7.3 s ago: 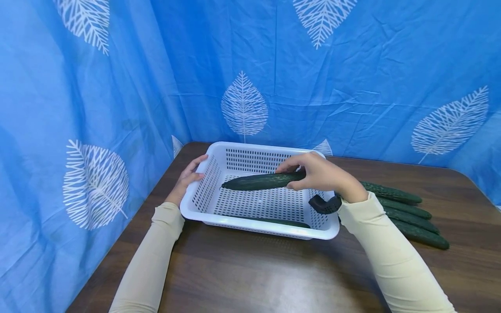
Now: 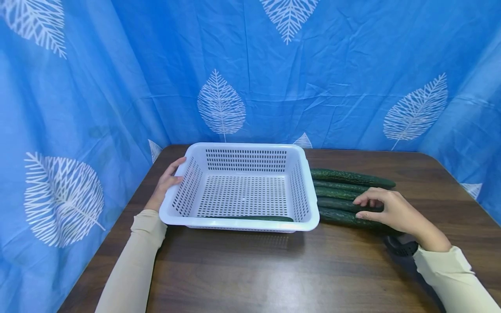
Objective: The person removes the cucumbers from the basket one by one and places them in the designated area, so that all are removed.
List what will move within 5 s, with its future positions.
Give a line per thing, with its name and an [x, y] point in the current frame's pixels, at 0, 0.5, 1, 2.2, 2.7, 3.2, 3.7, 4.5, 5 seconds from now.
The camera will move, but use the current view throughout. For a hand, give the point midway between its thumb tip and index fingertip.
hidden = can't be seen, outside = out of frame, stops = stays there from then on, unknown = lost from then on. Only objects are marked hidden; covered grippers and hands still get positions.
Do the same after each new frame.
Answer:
right hand: [360, 212] [350, 203] [338, 200] [305, 193] [290, 194] [277, 194] [265, 191] [253, 203] [248, 212]

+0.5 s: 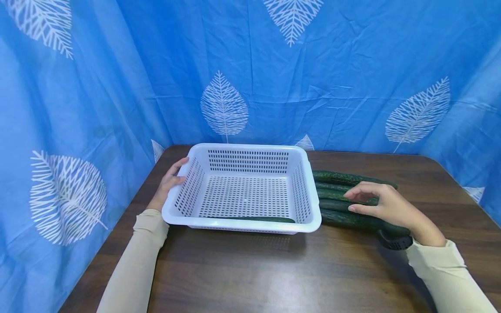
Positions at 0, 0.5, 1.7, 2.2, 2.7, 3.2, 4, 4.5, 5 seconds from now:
right hand: [352, 205] [340, 202] [308, 194] [293, 195] [279, 195] [268, 192] [255, 203] [250, 213] [244, 221]

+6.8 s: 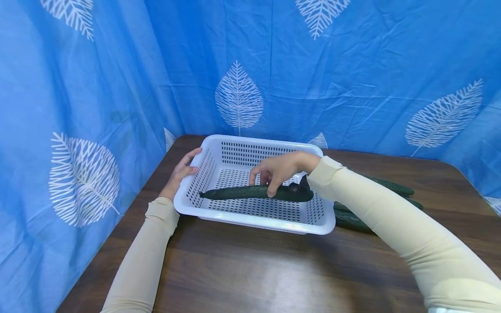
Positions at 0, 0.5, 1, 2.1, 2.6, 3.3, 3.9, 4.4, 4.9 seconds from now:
dark green cucumber: [257, 192] [259, 186] [264, 179] [302, 175] [327, 181] [353, 194] [374, 208] [390, 222] [391, 231]
right hand: [261, 193] [264, 186] [269, 180] [315, 177] [340, 184] [367, 197] [391, 211] [411, 225] [409, 236]

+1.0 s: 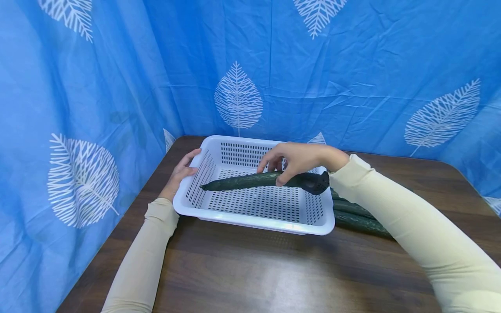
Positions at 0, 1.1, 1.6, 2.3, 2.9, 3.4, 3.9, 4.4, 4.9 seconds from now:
dark green cucumber: [264, 179] [301, 175] [327, 181] [352, 193] [374, 208] [389, 222] [390, 231] [381, 237] [376, 236]
right hand: [269, 180] [314, 177] [340, 184] [367, 197] [391, 210] [411, 224] [409, 235] [387, 241] [378, 241]

